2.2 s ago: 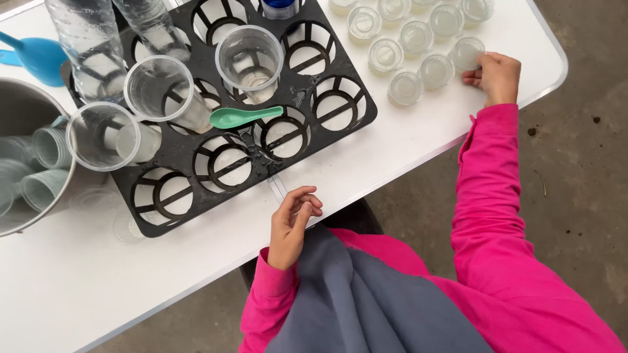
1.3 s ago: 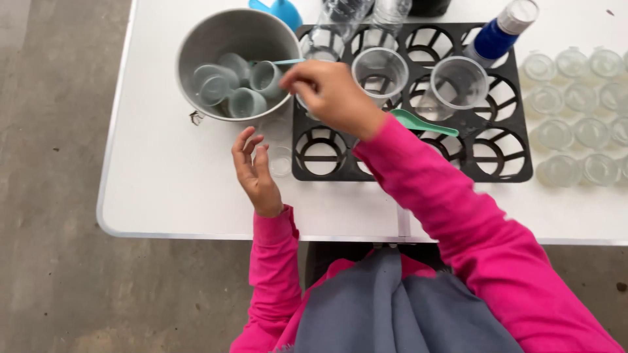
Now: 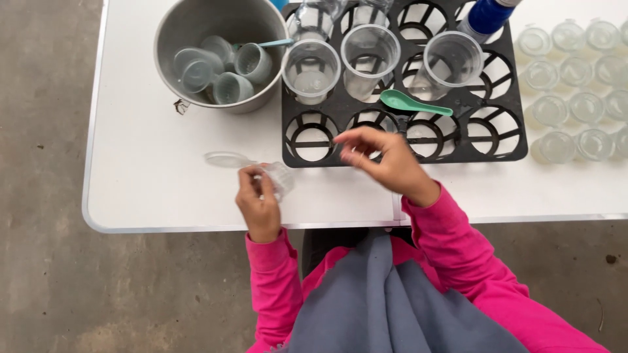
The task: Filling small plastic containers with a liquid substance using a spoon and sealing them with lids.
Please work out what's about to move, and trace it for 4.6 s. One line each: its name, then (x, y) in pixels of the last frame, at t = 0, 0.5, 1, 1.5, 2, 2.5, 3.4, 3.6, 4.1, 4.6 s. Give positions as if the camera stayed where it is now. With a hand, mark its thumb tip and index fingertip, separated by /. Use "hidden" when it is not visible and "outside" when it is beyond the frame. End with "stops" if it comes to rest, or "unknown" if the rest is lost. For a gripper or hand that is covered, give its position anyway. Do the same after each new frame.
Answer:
small clear container with hinged lid: (273, 179) (367, 170) (331, 164) (291, 174) (286, 174) (275, 148) (280, 161) (290, 159) (313, 155) (324, 158)
large clear plastic cup: (311, 72) (311, 72) (311, 72) (313, 62) (307, 74) (305, 75) (347, 68) (423, 60) (524, 55) (512, 65)
left hand: (262, 176)/(262, 172) (365, 167)/(361, 149) (353, 175)/(320, 147) (315, 180)/(278, 161) (309, 178)/(273, 161) (302, 154)/(262, 133) (301, 165)/(268, 146) (312, 165)/(278, 145) (335, 162)/(302, 138) (345, 167)/(313, 143)
right hand: (343, 157)/(336, 139) (386, 169)/(375, 151) (357, 136)/(351, 120) (299, 90)/(331, 64) (302, 99)/(322, 73) (292, 102)/(319, 68) (327, 98)/(360, 46) (402, 88)/(432, 34) (504, 74)/(545, 18) (485, 82)/(519, 27)

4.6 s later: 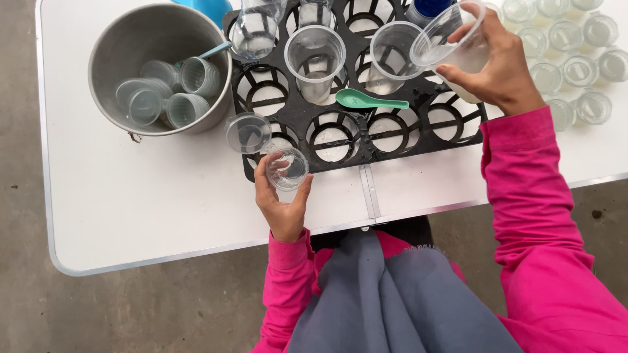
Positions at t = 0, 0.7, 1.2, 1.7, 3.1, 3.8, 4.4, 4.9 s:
small clear container with hinged lid: (286, 169) (288, 170) (290, 170) (284, 173) (248, 195) (255, 193) (265, 190) (273, 190)
large clear plastic cup: (458, 49) (453, 44) (434, 20) (417, 13) (251, 63) (265, 67) (259, 69) (259, 69)
large clear plastic cup: (315, 62) (315, 62) (315, 62) (315, 62) (315, 62) (315, 62) (315, 62) (329, 44)
left hand: (309, 174)/(272, 155) (310, 175)/(274, 156) (312, 175)/(276, 156) (307, 178)/(271, 159) (272, 194)/(232, 182) (278, 194)/(239, 181) (289, 194)/(252, 178) (296, 194)/(258, 177)
right hand: (437, 68)/(461, 8) (442, 68)/(451, 12) (428, 61)/(447, 23) (416, 27)/(499, 31) (239, 86)/(266, 42) (251, 92)/(289, 52) (308, 85)/(344, 19) (319, 66)/outside

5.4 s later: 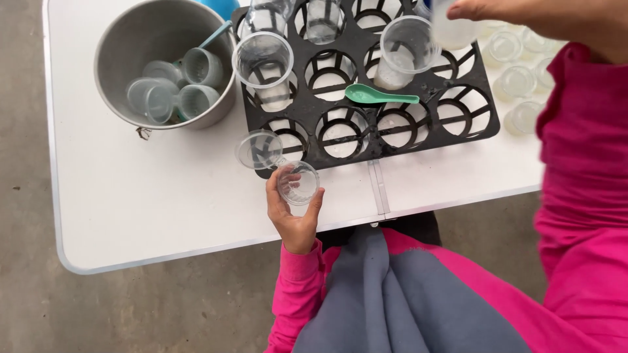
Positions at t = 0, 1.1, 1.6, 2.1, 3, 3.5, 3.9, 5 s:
small clear container with hinged lid: (297, 183) (301, 186) (302, 185) (301, 188) (302, 190) (305, 190) (320, 185) (342, 149)
large clear plastic cup: (451, 20) (412, 30) hidden hidden (334, 57) stops
green plastic spoon: (377, 95) (377, 95) (377, 95) (377, 95) (377, 95) (377, 95) (377, 95) (477, 27)
left hand: (320, 189)/(284, 169) (326, 189)/(286, 171) (326, 188)/(287, 170) (323, 193)/(287, 175) (325, 195)/(289, 176) (327, 196)/(292, 177) (341, 191)/(308, 170) (363, 156)/(336, 129)
right hand: (452, 9)/(457, 10) (452, 38)/(480, 31) unknown

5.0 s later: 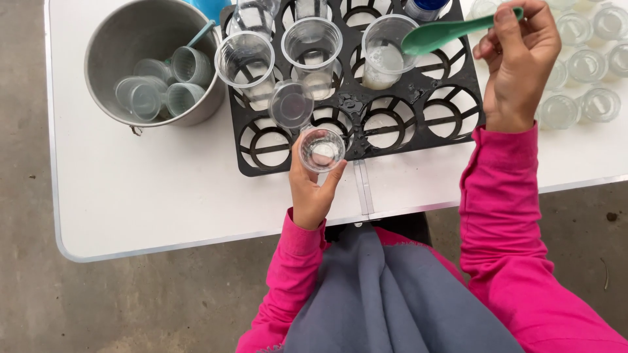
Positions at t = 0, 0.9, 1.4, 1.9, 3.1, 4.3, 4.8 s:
small clear container with hinged lid: (322, 151) (323, 151) (322, 152) (333, 141) (337, 148) (336, 145) (349, 145)
green plastic spoon: (451, 31) (402, 53) (405, 49) (423, 55) (456, 31) (423, 43) (389, 116)
left hand: (343, 158)/(316, 131) (344, 165)/(314, 135) (343, 166)/(314, 137) (353, 156)/(328, 127) (356, 164)/(332, 132) (356, 161)/(330, 130) (367, 160)/(343, 126)
right hand: (498, 6)/(505, 15) (410, 34)/(422, 39) (444, 23)/(448, 37) (470, 24)/(469, 41) (515, 11)/(511, 14) (469, 18)/(464, 18) (433, 72)/(424, 80)

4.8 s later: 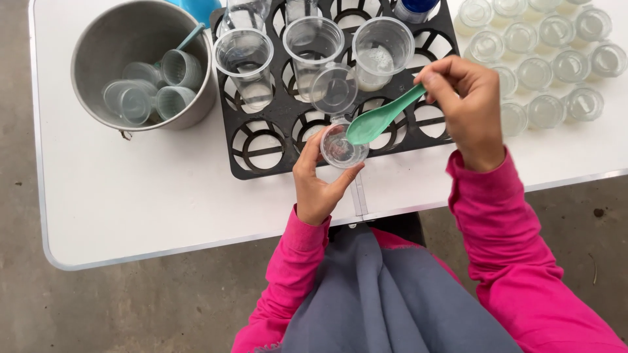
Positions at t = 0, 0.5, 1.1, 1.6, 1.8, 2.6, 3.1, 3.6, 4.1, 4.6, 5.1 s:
small clear container with hinged lid: (343, 145) (331, 149) (328, 154) (335, 154) (335, 154) (333, 151) (341, 151) (334, 152) (335, 151) (341, 146) (340, 149)
green plastic spoon: (383, 116) (367, 119) (394, 45) (394, 51) (400, 48) (367, 124) (431, 73) (385, 60) (403, 47) (404, 92) (369, 125)
left hand: (361, 160)/(337, 127) (351, 163)/(323, 131) (347, 168)/(321, 138) (353, 170)/(328, 139) (354, 170)/(328, 138) (353, 167)/(324, 133) (358, 167)/(332, 134) (354, 168)/(326, 137) (355, 166)/(327, 135) (360, 161)/(332, 129) (359, 163)/(331, 131)
right hand: (426, 71)/(417, 80) (419, 116)/(417, 118) (422, 26)/(418, 32) (432, 26)/(420, 32) (444, 23)/(431, 27) (412, 88)/(401, 97) (509, 57)/(488, 60) (397, 40)/(392, 46) (448, 19)/(435, 26) (452, 49)/(437, 59) (417, 103)/(406, 111)

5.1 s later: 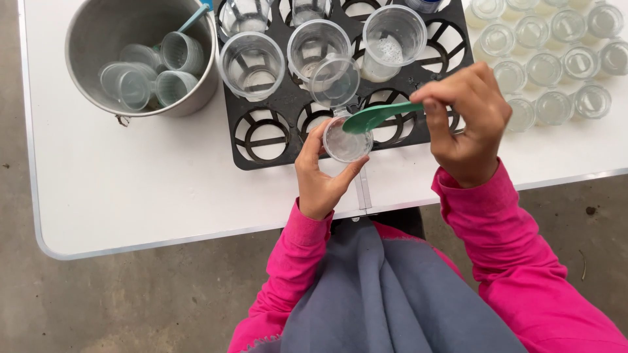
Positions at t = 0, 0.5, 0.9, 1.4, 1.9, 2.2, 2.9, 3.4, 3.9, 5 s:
green plastic spoon: (380, 114) (449, 26) (389, 52) (409, 36) (402, 90) (385, 114) (393, 41) (406, 37) (412, 63) (392, 41)
right hand: (432, 91)/(419, 100) (527, 3)/(505, 7) (401, 30)/(396, 37) (455, 4)/(442, 10) (451, 41)/(437, 53) (440, 85)/(427, 96) (410, 14)/(405, 20) (450, 2)/(436, 10) (464, 19)/(448, 28) (409, 14)/(406, 19)

